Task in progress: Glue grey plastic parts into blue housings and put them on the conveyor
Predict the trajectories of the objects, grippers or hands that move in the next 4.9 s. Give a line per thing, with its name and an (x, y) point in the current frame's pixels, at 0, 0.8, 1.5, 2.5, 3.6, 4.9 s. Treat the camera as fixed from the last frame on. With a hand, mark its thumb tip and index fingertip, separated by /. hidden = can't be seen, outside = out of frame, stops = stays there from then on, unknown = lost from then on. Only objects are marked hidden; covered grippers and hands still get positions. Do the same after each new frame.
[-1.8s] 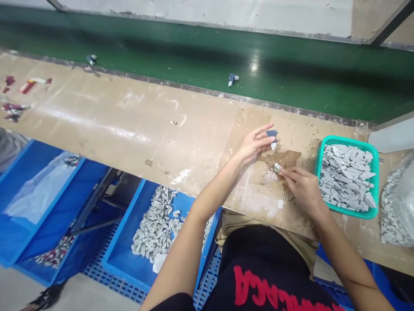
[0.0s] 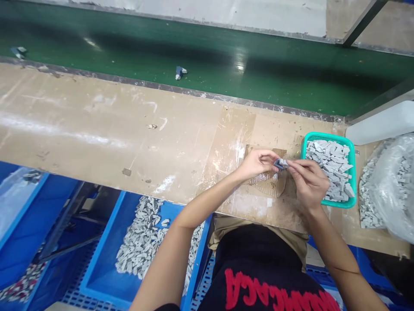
blue plastic housing: (279, 164) (277, 161) (271, 171) (156, 64) stops
blue plastic housing: hidden (353, 99) (353, 99) (353, 99) (265, 142) (256, 137)
small grey plastic part: (283, 162) (279, 159) (276, 167) (159, 62) stops
left hand: (282, 172)/(281, 163) (279, 166)/(276, 161) (275, 169)/(273, 166) (281, 94)/(278, 86) (261, 140)/(255, 138) (260, 136)/(259, 134)
right hand: (291, 167)/(286, 161) (288, 169)/(278, 161) (285, 175)/(268, 156) (316, 155)/(312, 152) (276, 169)/(266, 164) (270, 171)/(263, 168)

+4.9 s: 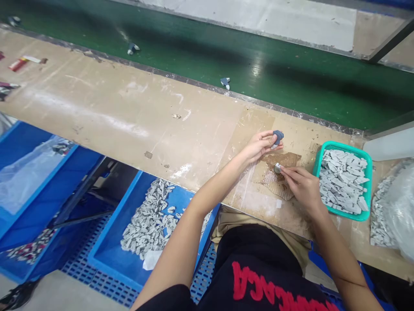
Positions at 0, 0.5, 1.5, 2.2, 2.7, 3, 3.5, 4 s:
blue plastic housing: (278, 136) (283, 135) (318, 161) (332, 156) (303, 145) (296, 94) (226, 71) (226, 71)
blue plastic housing: hidden hidden (383, 115) (383, 115) (383, 115) (383, 115) (383, 115) (355, 114)
small grey plastic part: (278, 166) (284, 165) (323, 158) (343, 152) (307, 138) (301, 94) (230, 65) (230, 65)
left hand: (280, 138)/(279, 135) (282, 140)/(277, 134) (302, 172)/(294, 164) (300, 161)/(295, 150) (282, 142)/(278, 137) (278, 97)/(275, 91) (322, 106)/(317, 97) (322, 122)/(327, 111)
right hand: (285, 172)/(279, 168) (286, 173)/(278, 167) (308, 172)/(303, 162) (311, 164)/(307, 154) (354, 171)/(348, 164) (327, 176)/(320, 175) (349, 165)/(341, 163) (362, 163)/(349, 159)

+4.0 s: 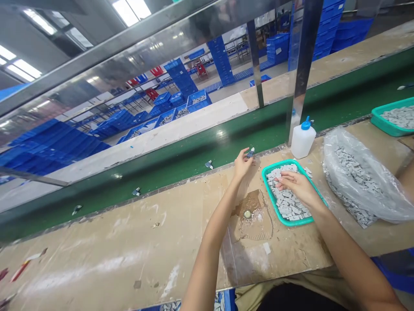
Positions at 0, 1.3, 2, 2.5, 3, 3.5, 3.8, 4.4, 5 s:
blue plastic housing: (250, 153) (221, 192) (224, 188) (238, 192) (251, 204) (255, 203) (252, 200) (239, 199) (218, 162)
small grey plastic part: (279, 176) (262, 203) (260, 200) (261, 198) (261, 199) (259, 200) (254, 197) (238, 194) (220, 161)
left hand: (251, 158)/(250, 150) (223, 190)/(224, 185) (222, 190)/(221, 188) (235, 200)/(234, 193) (246, 212)/(244, 203) (250, 208)/(247, 203) (248, 206)/(245, 199) (233, 203)/(231, 196) (215, 162)/(213, 159)
right hand: (277, 177)/(277, 174) (247, 218)/(245, 216) (246, 216)/(240, 215) (249, 211)/(242, 208) (252, 206)/(242, 203) (255, 205)/(243, 205) (251, 205)/(241, 203) (277, 183)/(270, 176) (277, 176)/(276, 174)

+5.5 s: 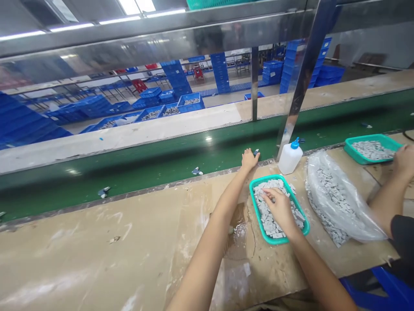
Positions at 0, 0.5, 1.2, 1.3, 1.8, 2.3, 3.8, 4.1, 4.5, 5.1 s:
blue plastic housing: (256, 153) (232, 173) (189, 215) (186, 215) (191, 211) (202, 206) (242, 212) (245, 218) (248, 212) (207, 163)
small grey plastic part: hidden (264, 189) (249, 216) (250, 215) (251, 213) (251, 211) (253, 204) (257, 209) (259, 207) (208, 161)
left hand: (258, 154)/(252, 150) (240, 174)/(238, 168) (208, 204)/(207, 199) (205, 205)/(204, 200) (203, 206)/(204, 202) (205, 207)/(208, 201) (236, 222)/(236, 214) (233, 220)/(236, 214) (237, 228)/(237, 213) (210, 161)/(207, 161)
right hand: (263, 193)/(260, 191) (261, 197)/(258, 191) (232, 237)/(229, 236) (232, 236)/(228, 234) (231, 236)/(226, 234) (233, 233)/(224, 231) (243, 220)/(229, 218) (235, 225)/(229, 211) (240, 217)/(238, 212) (262, 198)/(256, 191)

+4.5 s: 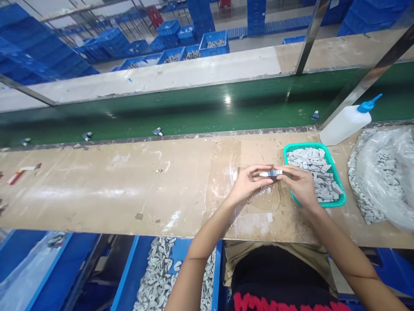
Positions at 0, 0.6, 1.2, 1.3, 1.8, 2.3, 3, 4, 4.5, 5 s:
blue plastic housing: (272, 174) (230, 121) (214, 123) stops
blue plastic housing: (315, 116) (315, 116) (309, 114) (308, 119) (296, 157) (254, 175) (220, 167) (224, 165) (231, 164) (254, 178)
small grey plastic part: (279, 173) (230, 119) (213, 126) stops
small grey plastic part: hidden hidden hidden hidden (295, 159) (268, 169) (254, 181) (252, 182) (254, 178) (262, 175)
left hand: (276, 183)/(272, 170) (240, 116)/(236, 116) (301, 121)/(301, 117) (295, 123)/(298, 118) (297, 165)/(295, 158) (267, 173)/(268, 170) (237, 161)/(232, 157) (239, 160)/(241, 156) (244, 163)/(244, 159) (262, 184)/(262, 175)
right hand: (275, 175)/(273, 170) (302, 162)/(295, 154) (300, 165)/(296, 157) (301, 165)/(295, 159) (298, 164)/(294, 164) (266, 173)/(263, 168) (259, 186)/(256, 183) (260, 186)/(252, 183) (262, 184)/(254, 179) (270, 179)/(262, 174)

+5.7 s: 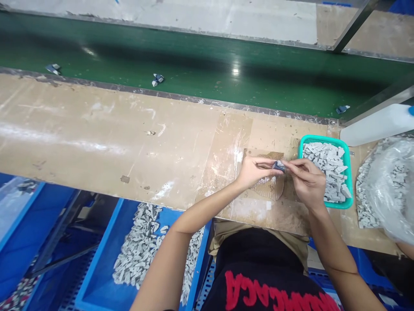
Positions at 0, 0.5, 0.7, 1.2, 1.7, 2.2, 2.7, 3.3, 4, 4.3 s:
blue plastic housing: (278, 166) (277, 166) (276, 165) (270, 172) (262, 167) (231, 109) (217, 92) stops
blue plastic housing: (342, 109) (342, 109) (342, 109) (342, 109) (342, 109) (342, 109) (342, 109) (336, 125) (236, 159) (227, 164)
small grey plastic part: (280, 164) (279, 164) (277, 163) (277, 167) (267, 164) (233, 109) (221, 90) stops
small grey plastic part: hidden hidden hidden hidden hidden hidden hidden (315, 164) (263, 170) (262, 170)
right hand: (291, 169)/(281, 163) (289, 170)/(280, 165) (288, 171)/(278, 164) (295, 173)/(275, 158) (292, 169)/(274, 153) (308, 179)/(299, 173) (316, 169)/(309, 167) (317, 168)/(308, 162) (266, 176)/(262, 175) (265, 176)/(261, 173)

